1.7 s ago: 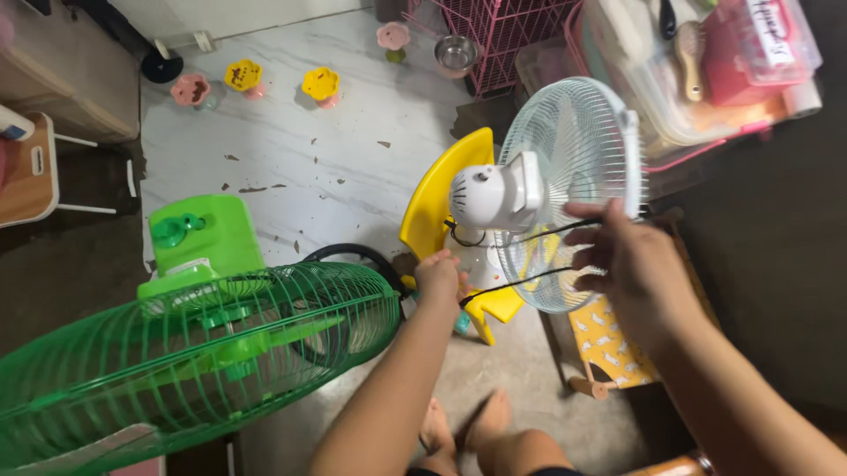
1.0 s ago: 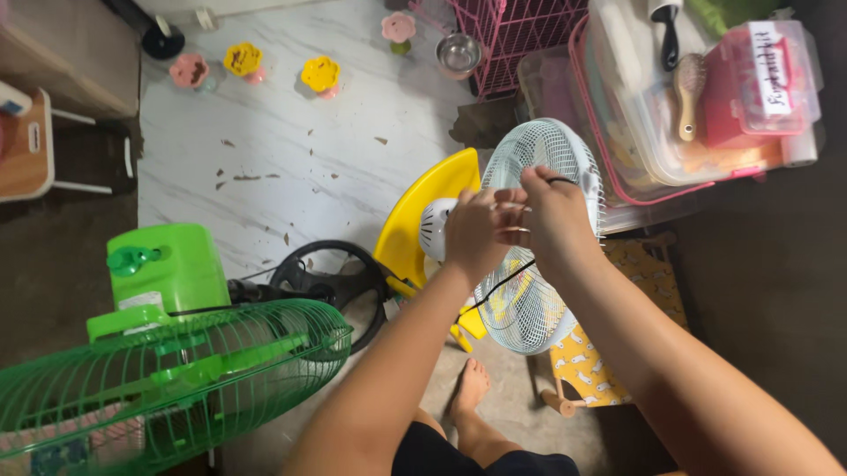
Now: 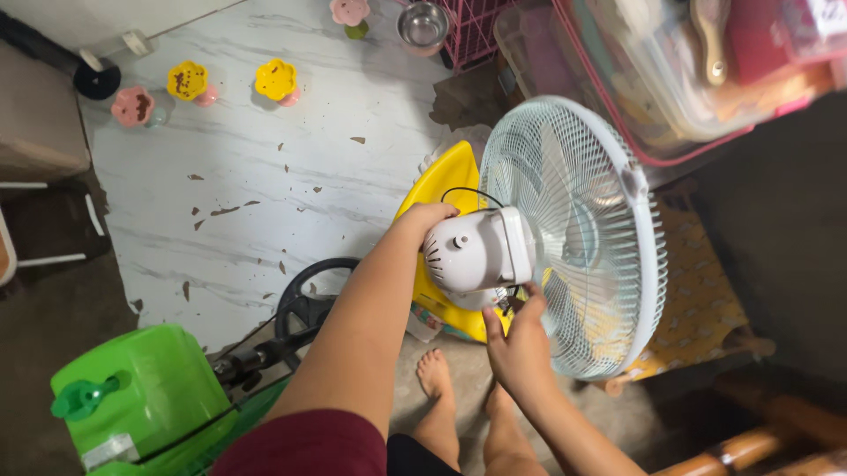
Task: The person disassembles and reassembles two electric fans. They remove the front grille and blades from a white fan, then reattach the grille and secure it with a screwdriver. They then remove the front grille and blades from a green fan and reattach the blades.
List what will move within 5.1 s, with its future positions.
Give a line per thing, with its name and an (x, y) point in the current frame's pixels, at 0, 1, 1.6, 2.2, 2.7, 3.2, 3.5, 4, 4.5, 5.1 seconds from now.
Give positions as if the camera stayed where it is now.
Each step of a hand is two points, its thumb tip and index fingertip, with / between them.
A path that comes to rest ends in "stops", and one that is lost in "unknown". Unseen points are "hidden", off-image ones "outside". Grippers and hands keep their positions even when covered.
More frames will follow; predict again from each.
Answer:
black power cord: (500, 214) (487, 221) (433, 278) (508, 254) (538, 254) (478, 263) stops
small screwdriver: hidden hidden hidden hidden hidden hidden hidden hidden (564, 289) (488, 469)
left hand: (459, 211)/(457, 222) (442, 219)/(448, 229) (490, 306)/(491, 306) (519, 305)/(514, 308) (525, 308)/(523, 300) (503, 285)/(503, 256) (611, 262)/(582, 211) (624, 260)/(601, 215) (475, 445)/(467, 415) outside
right hand: (488, 311)/(523, 282) (518, 251)/(531, 209) (441, 319)/(437, 303) (662, 367)/(651, 354) (496, 169)/(497, 165) (627, 161)/(617, 162) (571, 246)/(572, 239) (522, 257)/(535, 245) (553, 291)/(550, 316) outside/(485, 473)

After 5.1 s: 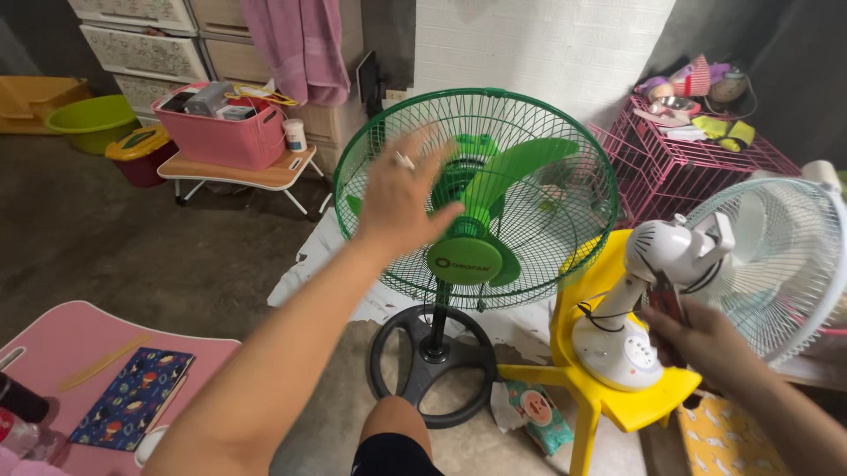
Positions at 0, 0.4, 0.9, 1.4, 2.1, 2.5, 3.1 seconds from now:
green front fan grille: (472, 218) (478, 226) (478, 222) (484, 226) (480, 236) (461, 222) (485, 225)
small screwdriver: (666, 315) (715, 285) (647, 256) (653, 221) (674, 268) (672, 270) hidden
green stand fan: (466, 178) (478, 190) (478, 187) (476, 192) (476, 207) (470, 182) (480, 193)
left hand: (456, 212)/(448, 148) (440, 229)/(408, 116) (441, 233)/(404, 124) (460, 240)/(422, 136) (590, 245)/(590, 123) (632, 215)/(609, 181) (388, 111)/(385, 110)
right hand: (647, 316)/(653, 337) (681, 287)/(684, 303) (639, 205)/(631, 225) (638, 207)/(638, 219) (634, 209)/(631, 246) (628, 217)/(624, 250) (642, 196)/(667, 214)

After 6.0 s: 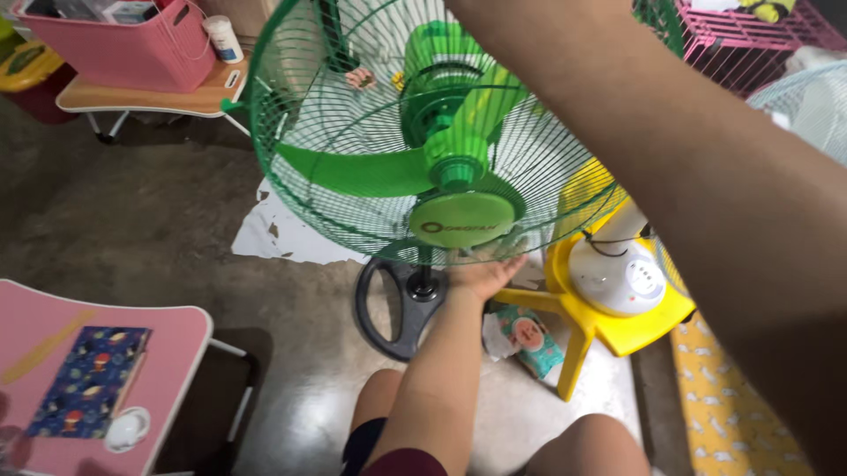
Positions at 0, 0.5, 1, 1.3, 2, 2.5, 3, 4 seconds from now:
green front fan grille: (461, 152) (421, 181) (476, 170) (484, 159) (469, 149) (463, 144) (475, 146) (471, 145)
small screwdriver: hidden hidden hidden outside outside (699, 100) (699, 107) (699, 121)
green stand fan: (447, 99) (416, 125) (448, 106) (462, 111) (453, 106) (441, 100) (447, 98) (452, 91)
left hand: (455, 232)/(495, 226) (480, 246)/(503, 238) (404, 267)/(438, 255) (382, 260)/(427, 247) (282, 186)/(304, 170) (232, 139)/(255, 136) (311, 228)/(349, 233) (271, 198)/(318, 186)

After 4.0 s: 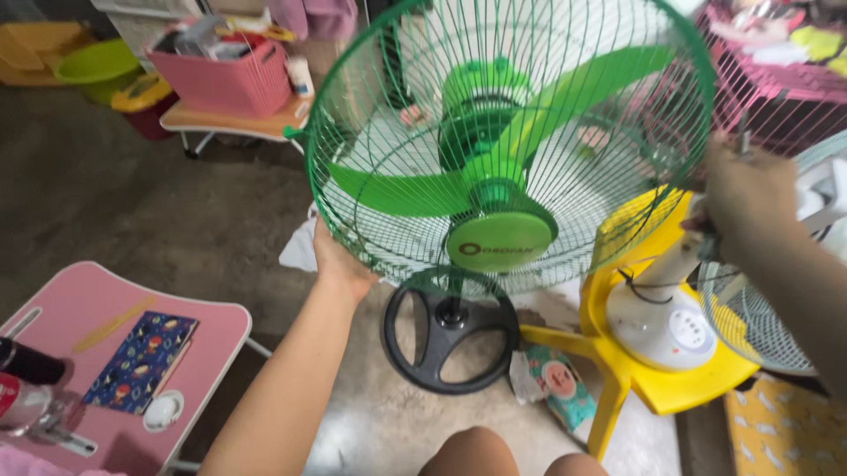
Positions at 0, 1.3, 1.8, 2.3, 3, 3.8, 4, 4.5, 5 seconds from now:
green front fan grille: (510, 165) outside outside (831, 473) outside outside outside outside hidden
small screwdriver: (741, 145) outside outside outside hidden outside outside outside (767, 454)
left hand: (327, 208)/(368, 200) (573, 260)/(605, 302) (489, 260)/(536, 316) (503, 246)/(553, 320) outside outside outside outside (530, 327)/(513, 297)
right hand: (718, 131)/(708, 167) outside outside outside unknown

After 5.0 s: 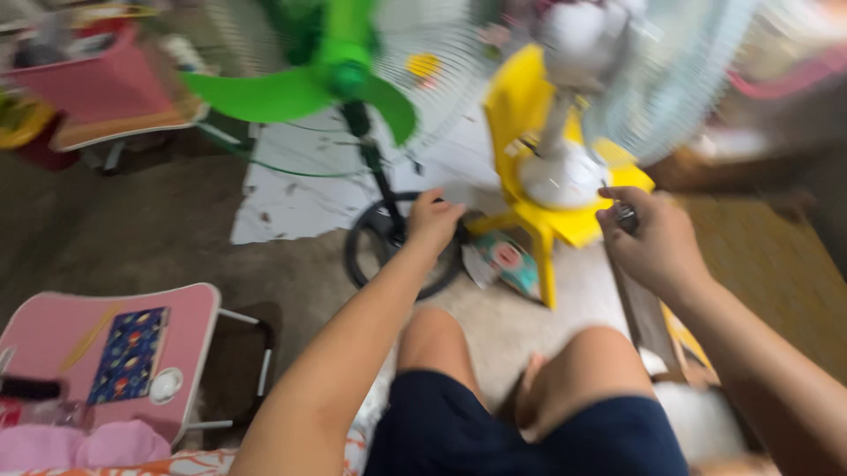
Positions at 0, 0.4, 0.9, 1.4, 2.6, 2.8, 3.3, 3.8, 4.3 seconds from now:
small screwdriver: (621, 212) (431, 122) (377, 108) (412, 119) (543, 227) hidden hidden hidden hidden
green stand fan: (324, 33) (324, 33) (324, 33) (334, 42) (329, 58) (329, 58) (329, 58) (330, 38) (331, 40)
green fan blades: (344, 69) (344, 69) (389, 85) (392, 87) (320, 93) (320, 93) (356, 82) (378, 74) (382, 78)
left hand: (461, 210)/(443, 193) (319, 141)/(308, 107) (347, 109)/(330, 54) (354, 101)/(339, 53) (487, 227)/(487, 201) (467, 214)/(466, 186) (316, 96)/(305, 68) (345, 54)/(343, 57) (350, 53)/(348, 59)
right hand: (600, 220)/(605, 200) (410, 125)/(429, 137) (350, 87)/(368, 116) (393, 115)/(410, 132) (555, 231)/(548, 219) (540, 213)/(534, 201) (364, 92)/(386, 118) (352, 104)/(385, 94) (369, 86)/(380, 115)

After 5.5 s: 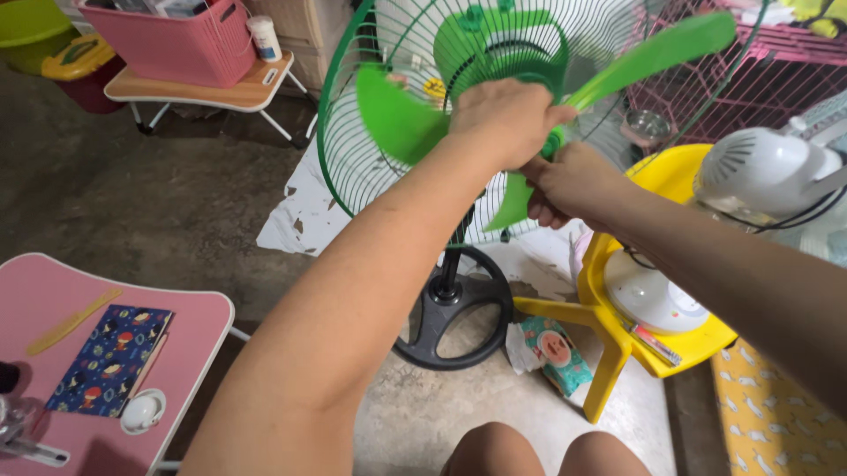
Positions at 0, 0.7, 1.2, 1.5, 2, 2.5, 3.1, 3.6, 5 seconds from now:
green stand fan: (510, 66) (503, 62) (514, 67) (520, 74) (511, 60) (509, 65) (506, 78) (495, 72) (493, 80)
green blade lock cap: (552, 144) (555, 136) (555, 145) (551, 150) (557, 135) (561, 135) (565, 150) (563, 137) (574, 144)
left hand: (576, 112)/(539, 117) (574, 93)/(536, 110) (575, 101)/(545, 99) (571, 111)/(549, 113) (578, 100)/(538, 110) (582, 100)/(539, 107) (583, 105)/(543, 121) (572, 100)/(537, 94) (562, 109)/(530, 99)
right hand: (519, 158)/(530, 192) (525, 166)/(581, 150) (574, 106)/(532, 175) (550, 139)/(537, 185) (541, 166)/(552, 195) (541, 154)/(572, 175) (536, 154)/(570, 154) (593, 126)/(560, 167) (557, 145)/(584, 144)

